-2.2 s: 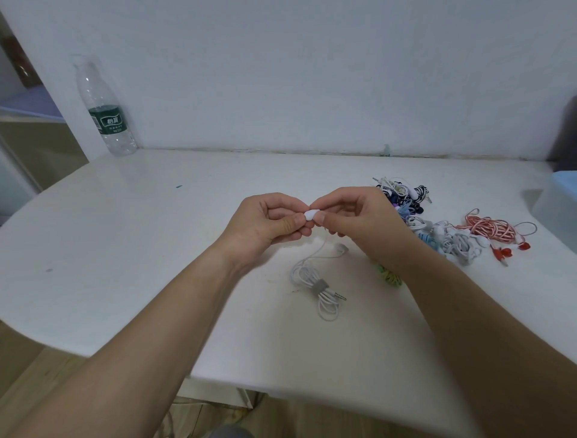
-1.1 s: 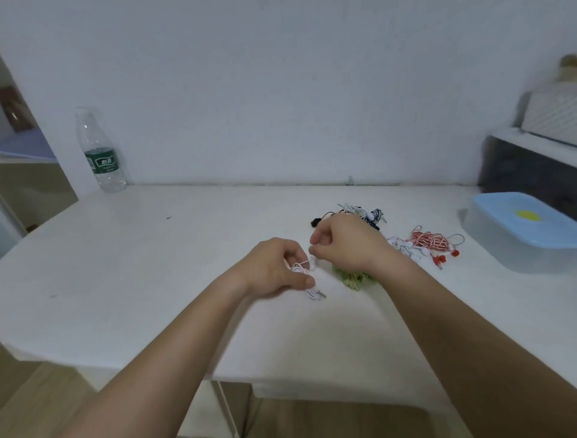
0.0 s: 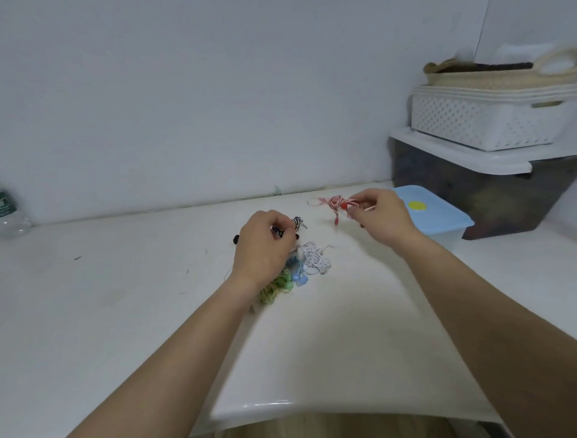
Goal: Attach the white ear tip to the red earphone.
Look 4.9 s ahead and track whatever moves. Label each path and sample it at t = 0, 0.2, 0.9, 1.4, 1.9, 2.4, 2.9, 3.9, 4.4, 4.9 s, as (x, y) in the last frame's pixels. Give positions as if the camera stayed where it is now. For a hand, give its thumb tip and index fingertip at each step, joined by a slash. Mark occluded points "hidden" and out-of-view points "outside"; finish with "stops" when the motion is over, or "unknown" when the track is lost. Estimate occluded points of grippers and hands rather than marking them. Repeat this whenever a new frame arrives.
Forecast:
red earphones: (338, 203) (309, 181) (181, 282) (190, 289) (180, 309) (190, 297) stops
left hand: (289, 230)/(295, 230) (278, 229)/(277, 218) (167, 291)/(171, 282) (186, 297)/(183, 285) (171, 268)/(168, 272) (155, 268)/(163, 260) (183, 263)/(185, 268) (189, 254)/(191, 246) stops
right hand: (350, 208)/(348, 203) (321, 190)/(320, 184) (190, 269)/(194, 259) (197, 275)/(198, 266) (174, 277)/(166, 268) (199, 238)/(200, 234) (209, 248)/(205, 244) (199, 251)/(199, 249) stops

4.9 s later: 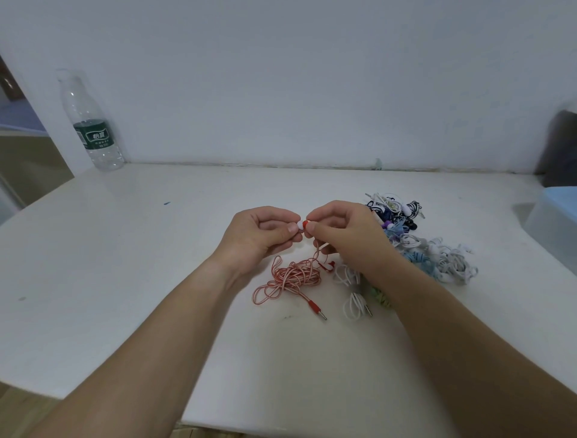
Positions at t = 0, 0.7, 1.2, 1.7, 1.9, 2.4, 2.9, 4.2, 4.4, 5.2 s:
left hand: (297, 229)/(299, 220) (300, 236)/(299, 225) (299, 237)/(299, 225) (302, 236)/(301, 223) (301, 237)/(301, 224) (300, 236)/(301, 225) (304, 234)/(301, 224) (287, 220)/(291, 212) (281, 229)/(295, 228) (302, 219)/(302, 215)
right hand: (306, 226)/(307, 221) (308, 231)/(305, 226) (308, 233)/(307, 226) (309, 231)/(307, 225) (310, 233)/(308, 227) (310, 231)/(307, 225) (310, 232)/(307, 225) (320, 230)/(317, 228) (314, 259)/(322, 253) (330, 232)/(317, 225)

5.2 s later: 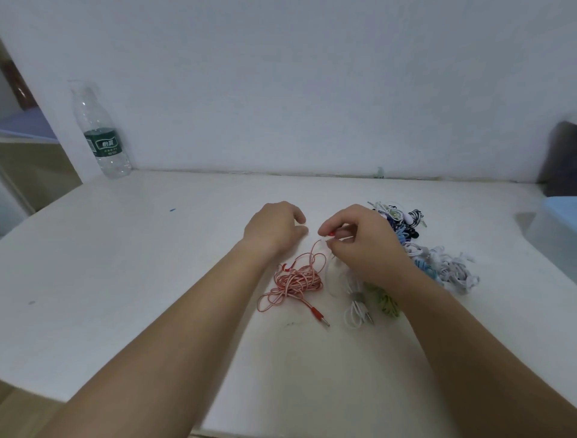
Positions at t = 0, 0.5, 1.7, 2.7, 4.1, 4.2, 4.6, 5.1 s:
white ear tip: hidden (310, 211) (324, 218) (325, 220) stops
left hand: (304, 227)/(305, 222) (310, 213)/(307, 207) (318, 221)/(327, 210) (320, 223)/(327, 216) stops
right hand: (332, 240)/(319, 233) (329, 225)/(327, 207) (333, 219)/(337, 210) (332, 222)/(338, 215) stops

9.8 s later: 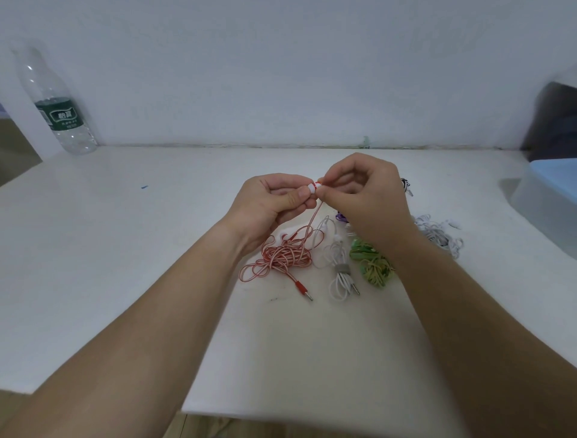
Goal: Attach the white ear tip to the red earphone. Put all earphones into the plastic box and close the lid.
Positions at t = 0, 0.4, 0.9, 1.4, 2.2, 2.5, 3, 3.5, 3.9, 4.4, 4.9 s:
red earphones: (286, 256) (286, 256) (285, 256) (286, 256) (286, 256) (286, 256) (286, 256) (285, 254) (329, 236) (307, 240) (307, 240)
blue plastic lid: (558, 178) (558, 178) (558, 178) (558, 178) (558, 178) (558, 178) (558, 178) (558, 178) (558, 178) (561, 188) (524, 199)
clear plastic box: (545, 208) (545, 208) (545, 208) (545, 208) (545, 208) (545, 208) (545, 208) (545, 208) (545, 208) (531, 209) (505, 237)
left hand: (308, 192)/(312, 185) (306, 193)/(312, 186) (307, 193)/(312, 186) (308, 191)/(309, 184) (307, 192)/(310, 184) (309, 193)/(312, 186) (310, 186)/(310, 188) (310, 266)/(289, 228) (331, 257)/(325, 220) (482, 233)/(471, 210) outside
right hand: (319, 189)/(327, 183) (320, 190)/(329, 183) (319, 192)/(325, 183) (321, 191)/(327, 179) (319, 191)/(324, 178) (319, 191)/(325, 177) (319, 190)/(321, 178) (318, 222)/(312, 223) (377, 209)/(364, 203) outside (576, 251)/outside

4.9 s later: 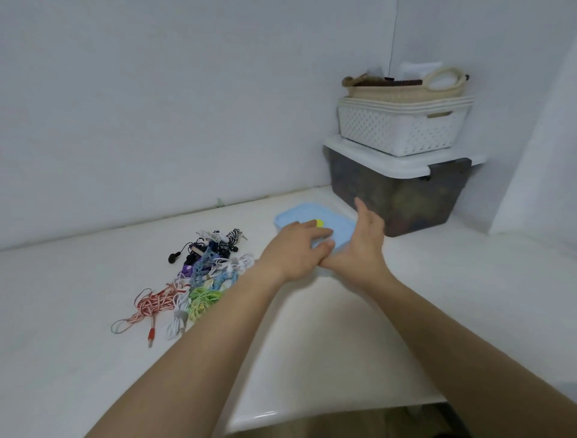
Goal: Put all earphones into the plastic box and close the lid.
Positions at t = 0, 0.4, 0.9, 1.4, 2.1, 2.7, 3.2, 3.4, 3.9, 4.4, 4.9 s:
red earphones: (155, 303) (155, 303) (155, 303) (155, 303) (155, 303) (171, 297) (189, 265) (196, 251) (215, 217) (295, 124) (307, 211)
blue plastic lid: (316, 224) (315, 222) (314, 220) (278, 202) (314, 258) stops
clear plastic box: (317, 252) (323, 250) (334, 244) (340, 203) (319, 231) (320, 237) stops
bunch of green, blue and white earphones: (215, 287) (215, 287) (215, 287) hidden hidden (210, 288) (204, 292) (202, 289) (225, 237) (310, 144) (321, 216)
left hand: (335, 241)/(332, 230) (335, 244)/(328, 237) (328, 232)/(323, 235) (236, 188)/(250, 204) (266, 225)/(273, 225) (168, 329)/(137, 316) (186, 287)/(192, 296) (191, 283)/(205, 285) (206, 223)/(221, 226) (297, 124)/(308, 130) (312, 191)/(319, 207)
right hand: (312, 257)/(353, 203) (317, 259)/(363, 224) (312, 260)/(371, 224) (344, 215)/(390, 202) (311, 252)/(357, 201) (183, 303)/(238, 260) (170, 311)/(200, 288) (180, 299)/(192, 290) (201, 241)/(204, 229) (290, 145)/(290, 138) (312, 212)/(316, 215)

